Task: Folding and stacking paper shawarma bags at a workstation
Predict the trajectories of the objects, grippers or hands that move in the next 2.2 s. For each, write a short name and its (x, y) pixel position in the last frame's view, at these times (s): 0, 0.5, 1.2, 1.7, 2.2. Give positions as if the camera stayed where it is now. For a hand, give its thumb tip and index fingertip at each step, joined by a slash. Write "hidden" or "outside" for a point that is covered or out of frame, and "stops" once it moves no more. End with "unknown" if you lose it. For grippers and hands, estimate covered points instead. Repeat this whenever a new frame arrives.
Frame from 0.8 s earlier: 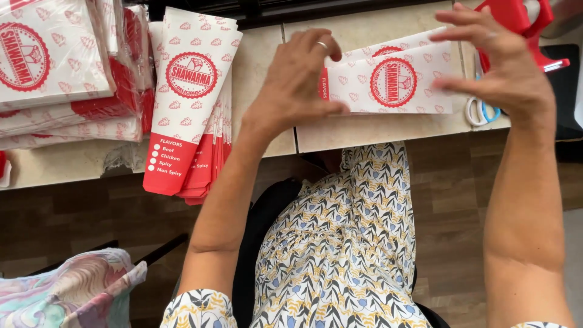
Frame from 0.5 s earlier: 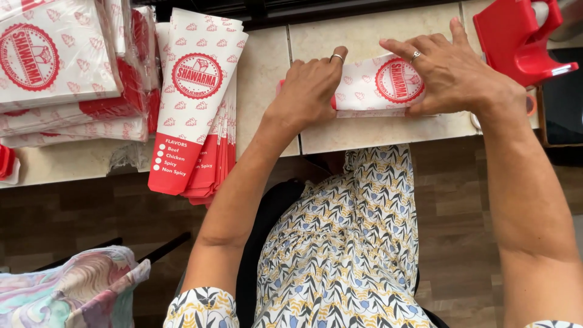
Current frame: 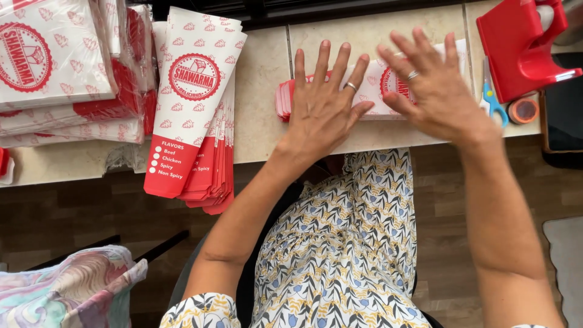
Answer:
red and white paper shawarma bag: (188, 102) (188, 102) (179, 99) (374, 138) (369, 144)
left hand: (372, 109)/(366, 55) (358, 105)/(355, 67) (194, 101)/(183, 98) (372, 182)/(353, 100) (352, 189)/(342, 123)
right hand: (383, 103)/(378, 45) (395, 93)/(402, 50) (458, 85)/(457, 28) (450, 111)/(469, 88) (460, 118)/(468, 100)

